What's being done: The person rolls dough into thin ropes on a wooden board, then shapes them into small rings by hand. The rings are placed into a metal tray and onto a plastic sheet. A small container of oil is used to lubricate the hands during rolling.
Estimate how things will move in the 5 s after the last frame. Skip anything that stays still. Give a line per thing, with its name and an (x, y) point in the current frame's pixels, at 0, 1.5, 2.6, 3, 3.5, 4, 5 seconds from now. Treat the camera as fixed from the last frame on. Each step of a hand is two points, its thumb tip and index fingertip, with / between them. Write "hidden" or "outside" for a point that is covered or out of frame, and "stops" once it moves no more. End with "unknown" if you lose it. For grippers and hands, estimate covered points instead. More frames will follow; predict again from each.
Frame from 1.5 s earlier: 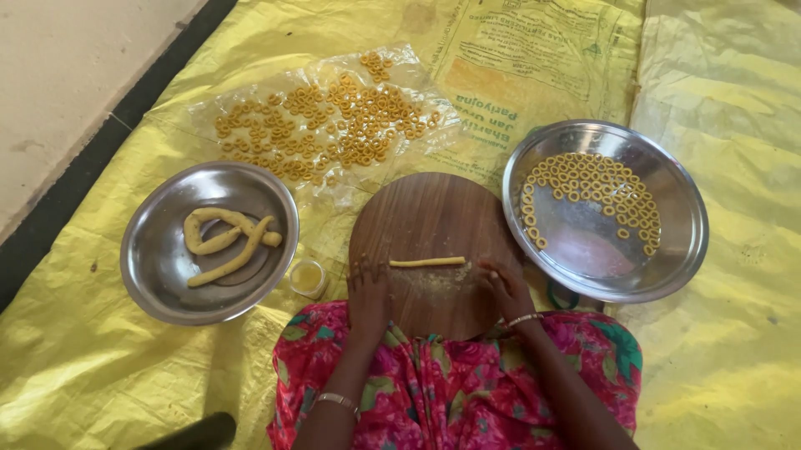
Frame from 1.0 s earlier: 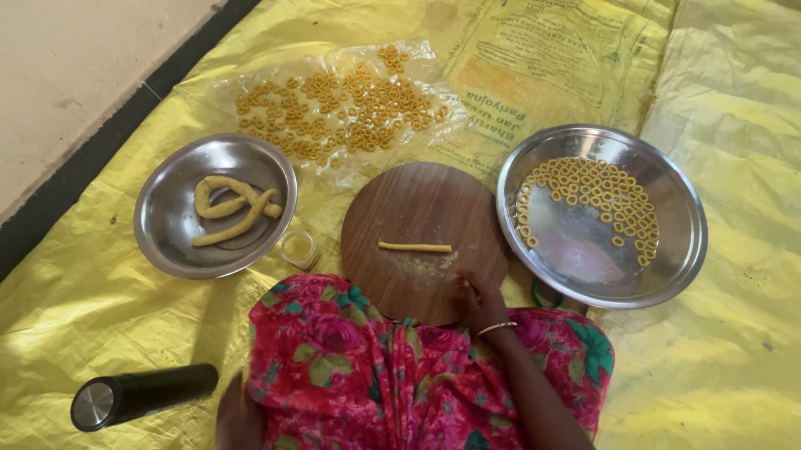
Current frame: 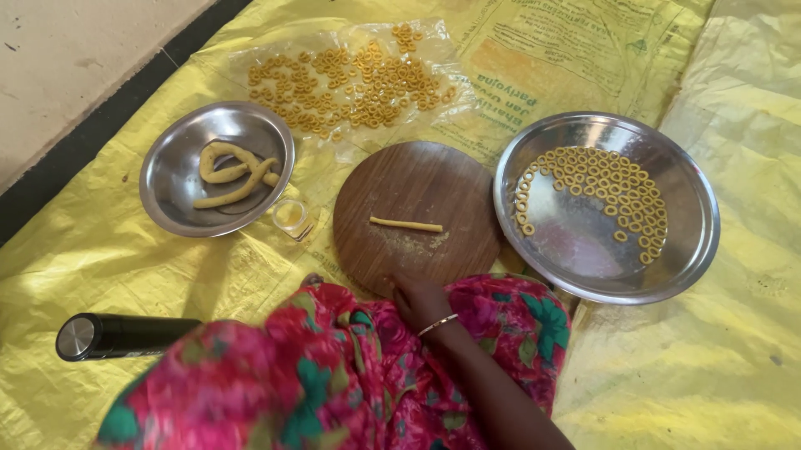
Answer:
thin yellow dough rope: (407, 225) (407, 225) (411, 221) (414, 203) (408, 223) (414, 195) (422, 218)
left hand: (266, 288)/(273, 282) (245, 273)/(251, 265) (449, 329)/(447, 331) (445, 343)/(448, 332) (415, 298)/(404, 297) (451, 339)/(458, 346) (403, 315)/(400, 309)
right hand: (396, 289)/(387, 275) (410, 293)/(409, 285) (425, 238)/(435, 224) (412, 195)/(423, 170) (426, 250)/(434, 224) (428, 187)/(445, 164) (443, 239)/(457, 213)

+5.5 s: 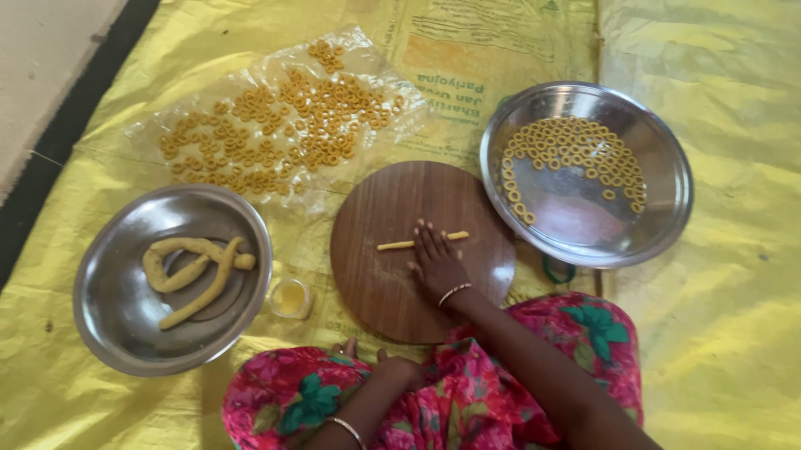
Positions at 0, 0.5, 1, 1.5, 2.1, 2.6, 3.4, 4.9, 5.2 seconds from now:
thin yellow dough rope: (423, 241) (414, 246) (409, 214) (412, 239) (410, 252) (403, 236) (399, 247) (407, 211) (417, 245)
steel tray of dough rings: (586, 175) (586, 175) (586, 175) (586, 175) (586, 175) (586, 175) (595, 148) (572, 146) (572, 146)
left hand: (429, 385)/(423, 369) (382, 219)/(378, 218) (354, 199)/(358, 205) (343, 191)/(353, 192) (340, 190)/(352, 190) (336, 195)/(351, 195) (341, 200)/(358, 204) (347, 203)/(365, 208) (347, 202)/(366, 208)
right hand: (413, 264)/(419, 231) (407, 278)/(406, 243) (384, 213)/(391, 182) (381, 268)/(384, 234) (382, 289)/(377, 259) (365, 263)/(364, 233) (556, 215)/(559, 198) (427, 206)/(437, 174) (454, 268)/(457, 235)

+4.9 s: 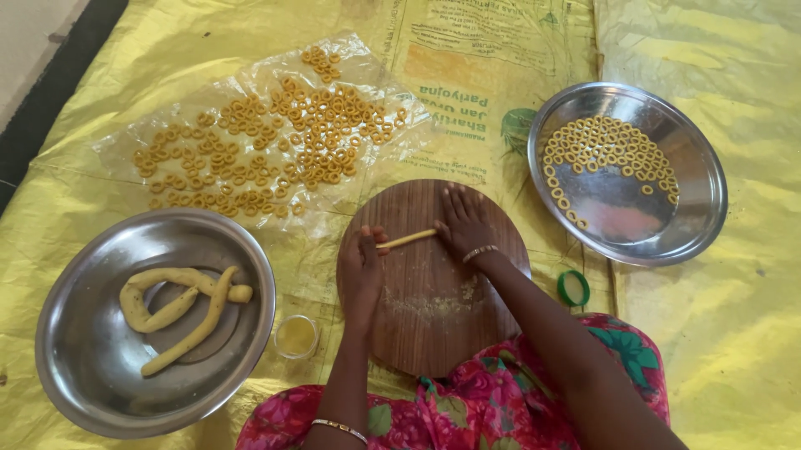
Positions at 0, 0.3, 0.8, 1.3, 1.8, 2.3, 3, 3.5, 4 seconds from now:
thin yellow dough rope: (424, 234) (438, 271) (421, 233) (434, 271) (430, 256) (431, 250) (436, 277) (431, 258) (423, 250)
right hand: (437, 224)/(447, 191) (470, 290)/(471, 255) (411, 224)/(421, 191) (423, 311)/(425, 270) (401, 280)/(404, 242) (384, 273)/(388, 236) (402, 316)/(397, 279) (375, 282)/(374, 255) (364, 272)/(365, 246)

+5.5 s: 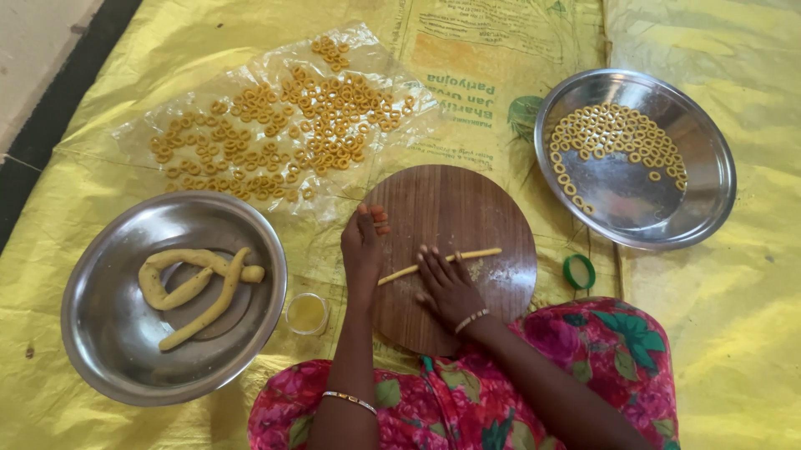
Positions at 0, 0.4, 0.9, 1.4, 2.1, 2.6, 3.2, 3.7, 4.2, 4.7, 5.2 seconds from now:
thin yellow dough rope: (438, 260) (441, 250) (440, 249) (458, 253) (489, 242) (493, 239) (458, 252) (458, 254) (442, 240) (444, 253) (450, 266)
thin yellow dough rope: hidden hidden hidden hidden (426, 241) (418, 201) stops
left hand: (360, 208)/(381, 212) (417, 244)/(412, 235) (440, 259)/(437, 242) (459, 254)/(454, 249) (431, 241)/(429, 241) (449, 194)/(453, 178) (370, 227)/(360, 210) (371, 229)/(363, 216) (372, 224)/(364, 214) (379, 216)/(371, 207) (376, 212)/(367, 201)
right hand: (417, 294)/(419, 255) (458, 249)/(453, 235) (456, 252)/(454, 243) (468, 257)/(466, 244) (498, 231)/(493, 225) (503, 225)/(495, 220) (476, 238)/(476, 235) (482, 271)/(478, 243) (435, 251)/(452, 212) (438, 275)/(451, 233) (455, 300)/(459, 263)

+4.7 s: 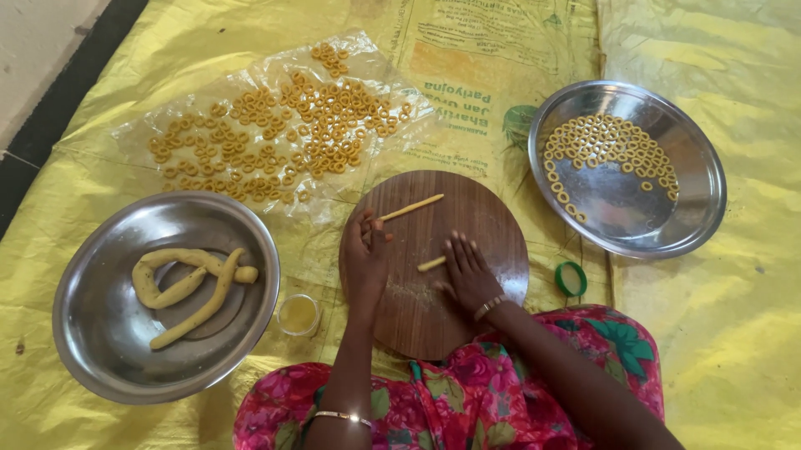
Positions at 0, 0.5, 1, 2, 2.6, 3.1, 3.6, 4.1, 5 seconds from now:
left hand: (380, 222)/(371, 212) (376, 217)/(367, 207) (372, 217)/(366, 207) (377, 212)/(373, 205) (378, 213)/(377, 205) (377, 213)/(378, 207) (378, 215)/(378, 209) (380, 216)/(383, 209) (389, 217)/(388, 211)
right hand: (435, 282)/(449, 240) (452, 307)/(456, 270) (407, 267)/(419, 229) (410, 309)/(410, 272) (406, 313)/(405, 275) (410, 320)/(411, 281) (411, 317)/(411, 278) (416, 314)/(416, 276) (424, 298)/(426, 262)

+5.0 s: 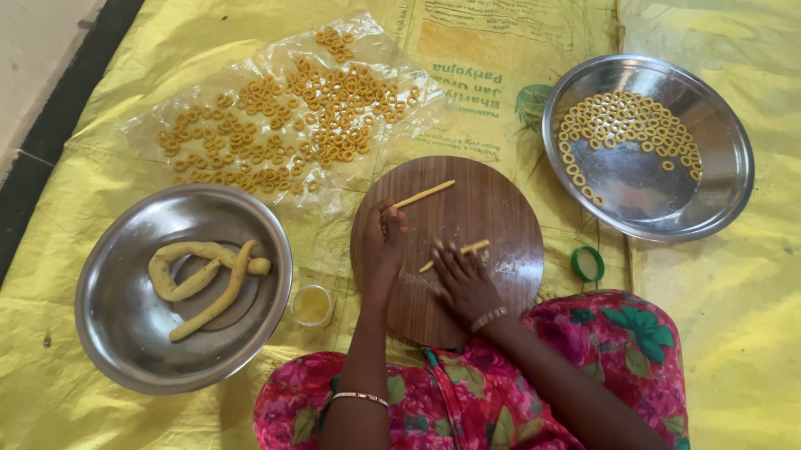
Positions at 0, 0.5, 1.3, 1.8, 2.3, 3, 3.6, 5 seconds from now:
thin yellow dough rope: (454, 254) (456, 255) (451, 243) (455, 239) (455, 239) (466, 248) (472, 253) (471, 233)
right hand: (433, 288)/(434, 252) (440, 292)/(442, 254) (436, 258)/(439, 224) (439, 252)/(447, 217) (446, 250)/(455, 215) (465, 276)/(474, 237) (474, 289)/(488, 243) (480, 245)/(497, 202)

